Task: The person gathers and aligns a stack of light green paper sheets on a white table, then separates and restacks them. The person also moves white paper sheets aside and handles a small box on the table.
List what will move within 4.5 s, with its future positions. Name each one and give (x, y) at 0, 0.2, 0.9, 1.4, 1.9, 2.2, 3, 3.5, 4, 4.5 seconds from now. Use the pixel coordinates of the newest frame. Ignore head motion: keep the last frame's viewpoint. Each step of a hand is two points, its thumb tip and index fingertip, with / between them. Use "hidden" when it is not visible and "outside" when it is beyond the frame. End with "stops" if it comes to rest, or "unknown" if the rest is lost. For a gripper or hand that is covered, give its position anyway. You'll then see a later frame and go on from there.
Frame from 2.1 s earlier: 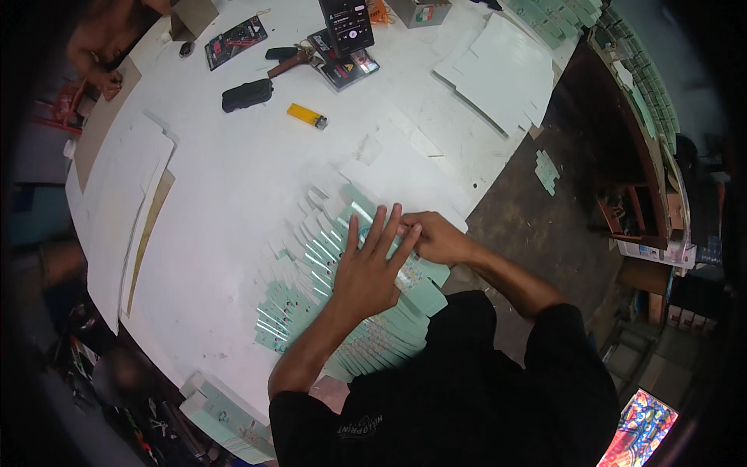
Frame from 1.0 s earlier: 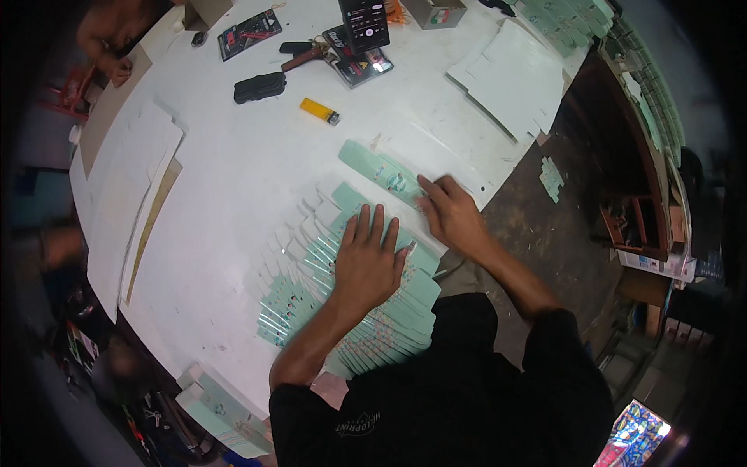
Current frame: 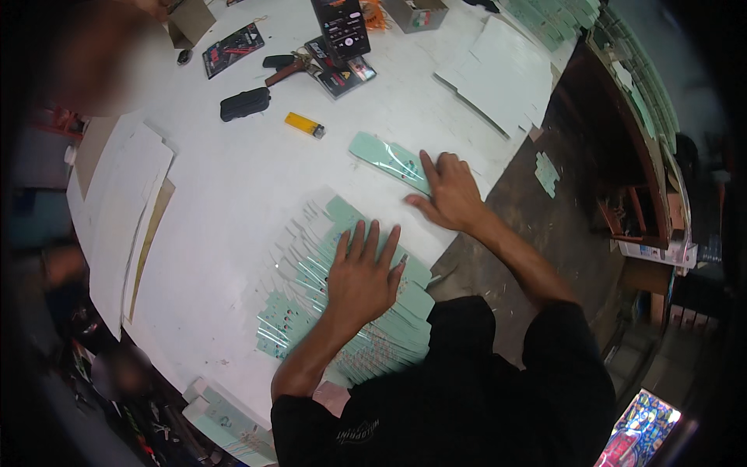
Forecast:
stack of white die-cut sheets: (497, 76) (497, 76) (497, 76) (497, 76) (497, 76) (497, 76) (474, 110) (463, 121) stops
green and white carton blank: (399, 166) (393, 183) hidden hidden hidden hidden hidden hidden hidden hidden
green and white carton blank: hidden hidden (412, 160) (381, 238) hidden hidden hidden hidden hidden hidden
left hand: (400, 266)/(393, 225) (394, 266)/(395, 221) (403, 269)/(402, 239) (423, 313)/(398, 238) (401, 274)/(384, 230) (406, 281)/(378, 234) (393, 281)/(374, 238) (392, 268)/(386, 236) (385, 268)/(395, 224) (377, 279)/(388, 229)
right hand: (414, 193)/(420, 157) (409, 218)/(405, 196) (428, 182)/(427, 156) (417, 264)/(410, 252) (408, 228)/(393, 188) (478, 103)/(494, 75) (500, 77)/(509, 48) (427, 204)/(433, 172) (396, 240)/(392, 232) (397, 244)/(404, 251)

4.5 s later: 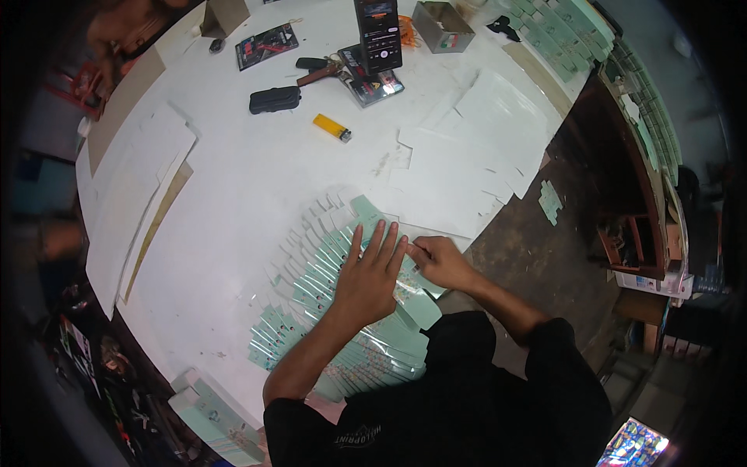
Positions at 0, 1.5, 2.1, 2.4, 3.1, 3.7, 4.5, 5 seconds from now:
left hand: (386, 284)/(401, 235) (422, 283)/(413, 238) (428, 313)/(419, 248) (406, 273)/(412, 243) (413, 280)/(406, 238) (407, 297)/(409, 241) (413, 270)/(403, 236) (358, 244)/(349, 221)
right hand: (408, 251)/(414, 259) (433, 215)/(437, 187) (458, 191)/(463, 167) (429, 220)/(431, 192) (448, 213)/(441, 185) (473, 187)/(472, 163) (457, 189)/(465, 181) (366, 302)/(353, 223)

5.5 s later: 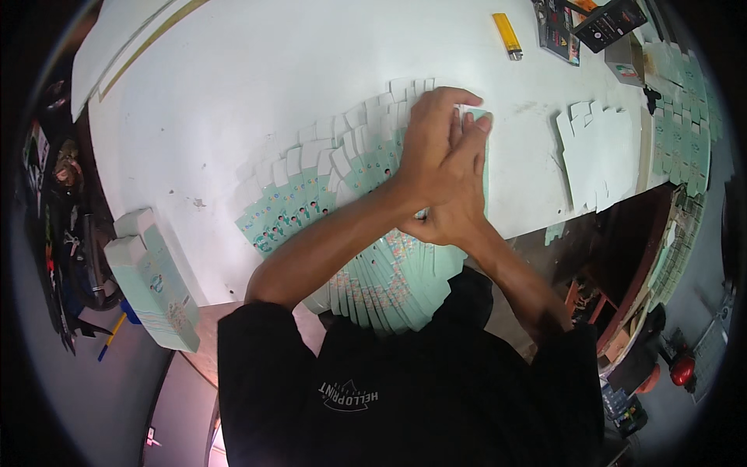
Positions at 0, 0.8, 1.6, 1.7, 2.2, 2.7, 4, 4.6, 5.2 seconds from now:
stack of light green folded cartons: (373, 210) (360, 220) (373, 198) (372, 197) (373, 196) (396, 195) (386, 212) stops
left hand: (475, 120)/(468, 99) (274, 211)/(224, 189) (344, 215)/(294, 171) (342, 215)/(292, 171) (494, 227)/(512, 169) (476, 212)/(498, 169) (453, 212)/(505, 184) (465, 222)/(479, 186) (463, 244)/(480, 205)
right hand: (389, 211)/(419, 127) (387, 210)/(411, 128) (380, 210)/(395, 135) (378, 210)/(394, 135) (401, 198)/(433, 124) (550, 190)/(535, 133) (496, 195)/(491, 172) (527, 169)/(545, 152) (550, 186)/(563, 166)

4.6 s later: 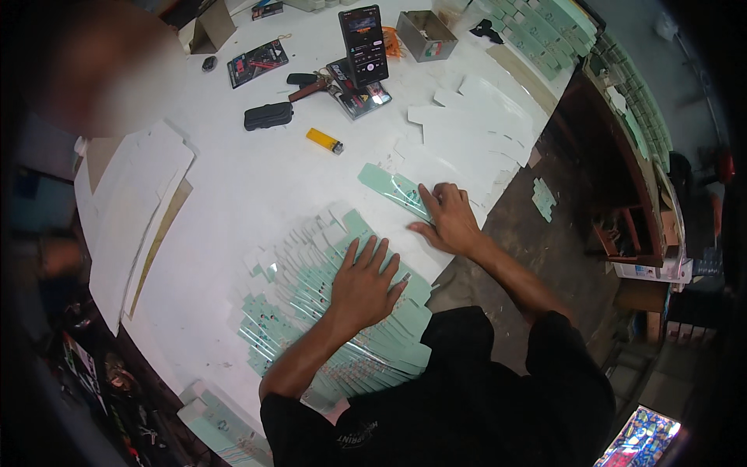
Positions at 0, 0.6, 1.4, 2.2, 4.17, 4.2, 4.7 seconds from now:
left hand: (402, 285)/(395, 253) (413, 300)/(407, 264) (394, 292)/(409, 248) (397, 280)/(400, 242) (414, 319)/(416, 265) (417, 318)/(416, 265) (402, 292)/(416, 249)
right hand: (421, 210)/(421, 186) (453, 202)/(446, 181) (398, 249)/(396, 245) (414, 225)/(414, 209) (462, 176)/(463, 156) (476, 156)/(480, 129) (412, 236)/(406, 230)

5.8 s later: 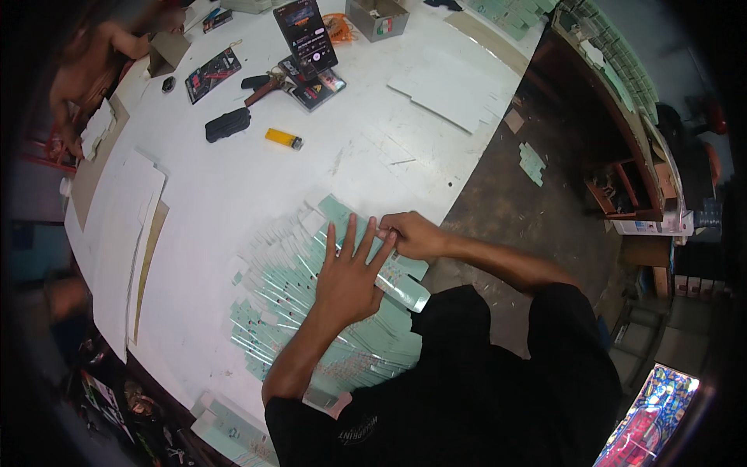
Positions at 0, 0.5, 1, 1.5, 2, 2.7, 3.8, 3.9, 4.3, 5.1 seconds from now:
stack of light green folded cartons: (327, 308) (327, 308) (327, 308) (327, 308) (324, 300) (317, 305) (320, 319) (321, 316) (321, 310) (282, 265)
green and white carton blank: hidden hidden hidden (381, 168) (364, 240) hidden hidden hidden hidden hidden
left hand: (390, 288)/(393, 235) (386, 277)/(383, 248) (408, 310)/(394, 242) (395, 271)/(384, 228) (386, 267)/(369, 231) (295, 228)/(289, 221) (296, 336)/(255, 346) (275, 364)/(249, 386) (284, 369)/(271, 390) (286, 285)/(247, 258)
right hand: (385, 237)/(385, 238) (418, 168)/(407, 146) (432, 140)/(428, 119) (398, 188)/(396, 168) (386, 245)/(383, 229) (339, 321)/(305, 257) (311, 298)/(278, 249) (310, 300)/(277, 252) (309, 302)/(276, 253) (321, 196)/(304, 189)

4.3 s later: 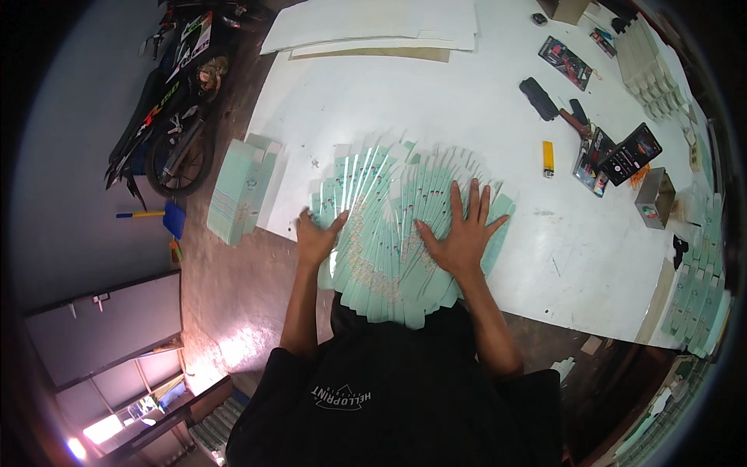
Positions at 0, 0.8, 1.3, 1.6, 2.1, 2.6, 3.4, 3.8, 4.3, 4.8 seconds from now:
stack of light green folded cartons: (403, 231) (442, 186) (450, 243) (448, 228) (443, 234) (442, 221) (446, 210) (455, 206) (450, 224) (457, 238)
left hand: (337, 215)/(306, 207) (433, 202)/(441, 157) (443, 265)/(469, 231) (445, 246)/(469, 218) (477, 228)/(461, 202) (465, 159)/(460, 187) (461, 128)/(452, 159) (394, 116)/(426, 127) (381, 145)/(410, 154) (397, 191)/(414, 172)
right hand: (420, 224)/(456, 183) (518, 211)/(514, 190) (469, 287)/(479, 235) (479, 271)/(484, 227) (461, 285)/(478, 221) (391, 251)/(415, 198) (525, 181)/(514, 168) (533, 180)/(518, 167) (537, 228)/(524, 204) (532, 250)/(530, 218)

